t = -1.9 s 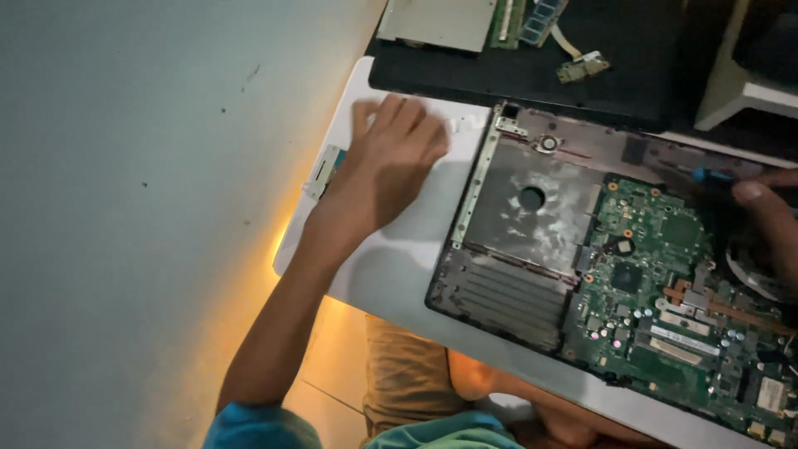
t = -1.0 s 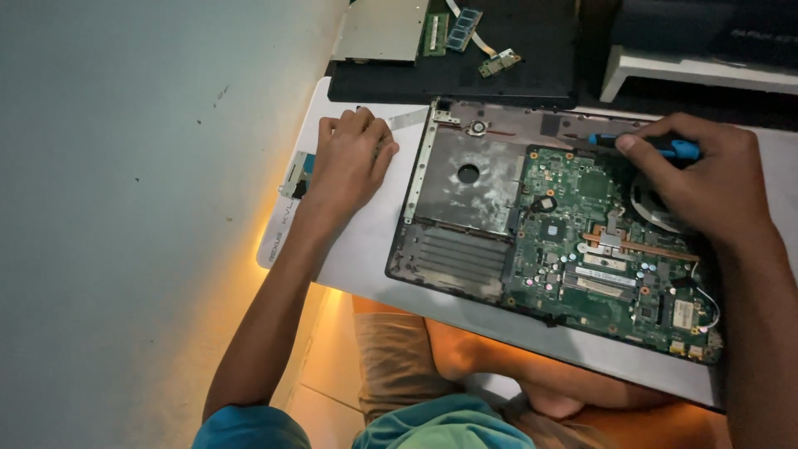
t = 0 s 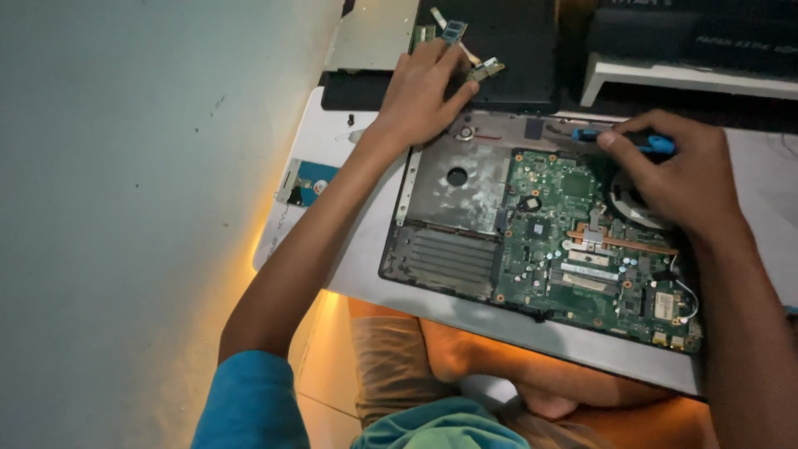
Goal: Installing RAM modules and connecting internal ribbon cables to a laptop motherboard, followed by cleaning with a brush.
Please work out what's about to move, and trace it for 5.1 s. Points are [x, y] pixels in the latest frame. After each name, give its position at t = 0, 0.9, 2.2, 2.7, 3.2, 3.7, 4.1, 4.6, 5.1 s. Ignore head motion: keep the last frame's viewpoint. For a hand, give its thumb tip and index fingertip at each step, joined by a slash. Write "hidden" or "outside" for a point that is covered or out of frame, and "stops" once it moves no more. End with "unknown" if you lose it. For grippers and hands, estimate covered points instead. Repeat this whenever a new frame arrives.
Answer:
blue RAM module: [451, 36] [466, 54] [578, 150] [571, 143] [585, 157] outside outside outside outside
blue and black screwdriver: [620, 140] [622, 144] [666, 111] [776, 145] outside stops
left hand: [473, 83]/[465, 62] [450, 75]/[439, 48] [546, 148]/[556, 135] [541, 143]/[552, 128] [577, 164]/[595, 151] outside outside outside outside
right hand: [607, 145]/[616, 138] [608, 149]/[615, 140] [661, 132]/[667, 89] outside outside outside outside outside outside

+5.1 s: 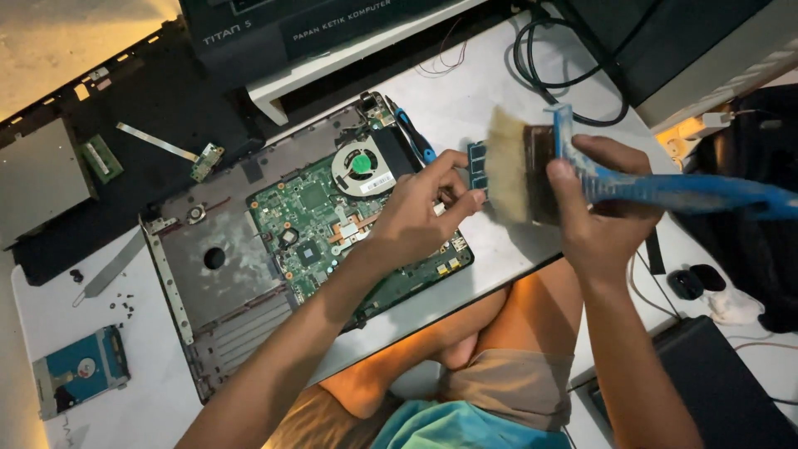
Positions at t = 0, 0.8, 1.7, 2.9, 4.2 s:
blue RAM module: [480, 172] [485, 179] [486, 181] [484, 181] [476, 189]
wide paintbrush with blue handle: [579, 178] [600, 181] [602, 184] [595, 194] [596, 197]
left hand: [479, 200]/[480, 169] [481, 205]/[483, 182] [479, 209]/[478, 178] [479, 209]/[474, 186] [473, 200]/[476, 166]
right hand: [559, 166]/[586, 144] [595, 174]/[618, 150] [600, 176]/[621, 152] [589, 187]/[616, 161] [590, 189]/[623, 156]

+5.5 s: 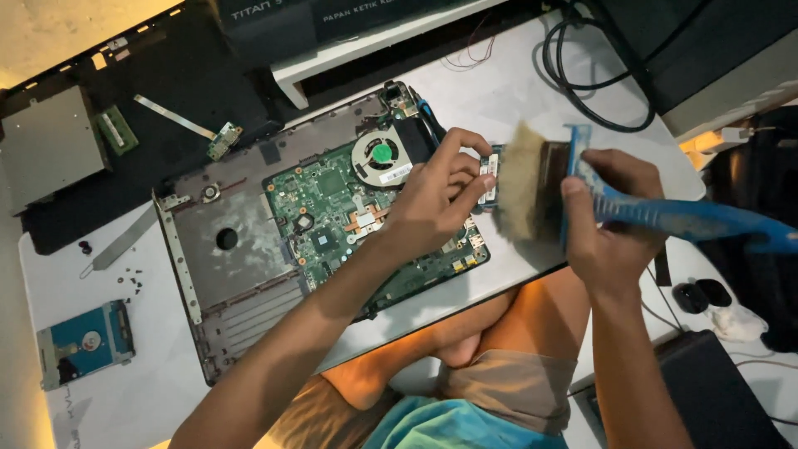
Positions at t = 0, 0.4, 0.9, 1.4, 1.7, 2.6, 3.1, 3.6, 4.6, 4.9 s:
wide paintbrush with blue handle: [586, 197] [603, 201] [596, 194] [595, 197] [589, 200] [593, 196] [591, 194] [589, 208] [602, 182] [592, 164]
left hand: [489, 185]/[489, 154] [490, 184]/[490, 157] [490, 186]/[491, 156] [487, 186]/[491, 156] [488, 185]/[493, 156] [491, 188]/[495, 161] [488, 187]/[493, 160] [487, 189]/[492, 161] [482, 176]/[475, 164] [485, 177]/[476, 165]
right hand: [574, 183]/[599, 155] [601, 192]/[626, 161] [589, 180]/[609, 152] [583, 185]/[610, 157] [580, 192]/[599, 166] [584, 184]/[608, 161] [583, 180]/[609, 155] [586, 198]/[613, 172] [596, 158]/[612, 137] [594, 137]/[612, 120]

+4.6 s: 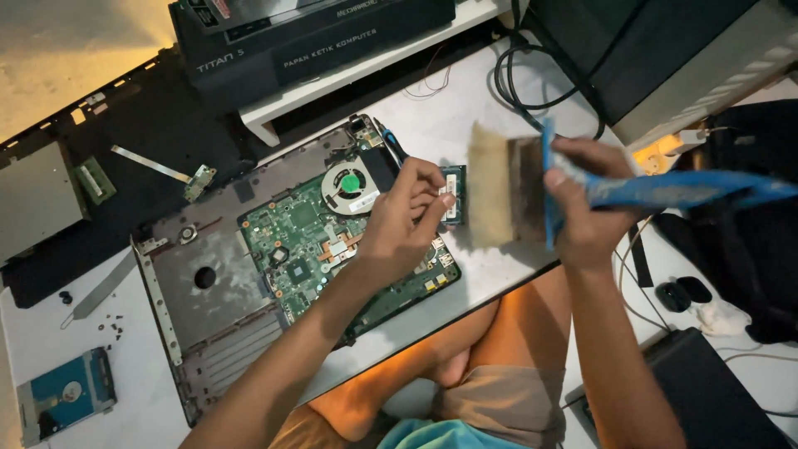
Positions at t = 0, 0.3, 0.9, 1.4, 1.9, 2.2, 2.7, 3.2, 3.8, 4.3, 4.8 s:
blue RAM module: [453, 195] [451, 194] [455, 191] [313, 173] [264, 219] [268, 197] [302, 245] [358, 315] [354, 317] [350, 315] [352, 308]
wide paintbrush with blue handle: [556, 191] [547, 175] [537, 163] [488, 166] [472, 160] stops
left hand: [447, 195]/[440, 185] [450, 196]/[442, 185] [461, 208]/[454, 175] [328, 182]/[306, 145] [257, 242]/[245, 238] [238, 220]/[246, 221] [271, 262]/[277, 264] [355, 357]/[323, 330] [347, 336]/[333, 330] [340, 336]/[326, 335] [333, 335]/[321, 329]
right hand: [547, 170]/[560, 150] [544, 151]/[558, 134] [546, 125]/[564, 114] [483, 147]/[526, 148] [310, 204]/[322, 192] [295, 198]/[293, 185] [337, 249]/[317, 221] [394, 305]/[385, 301] [380, 313]/[373, 306] [374, 309]/[369, 301] [390, 298]/[375, 295]

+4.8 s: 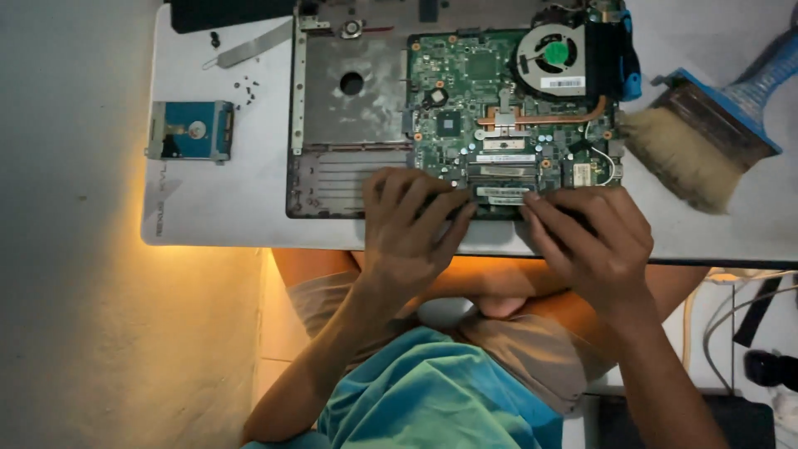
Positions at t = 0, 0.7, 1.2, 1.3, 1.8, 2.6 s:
blue RAM module: [501, 195] [500, 196] [537, 245] [519, 247] [520, 222] [503, 197]
left hand: [471, 208]/[468, 195] [472, 212]/[466, 199] [504, 273]/[501, 280] [513, 280]/[513, 290] [495, 276]/[488, 231] [472, 217]/[476, 205]
right hand: [535, 209]/[530, 196] [530, 212]/[526, 197] [579, 263]/[628, 217] [511, 288]/[534, 219] [523, 244]/[517, 225] [535, 221]/[522, 196]

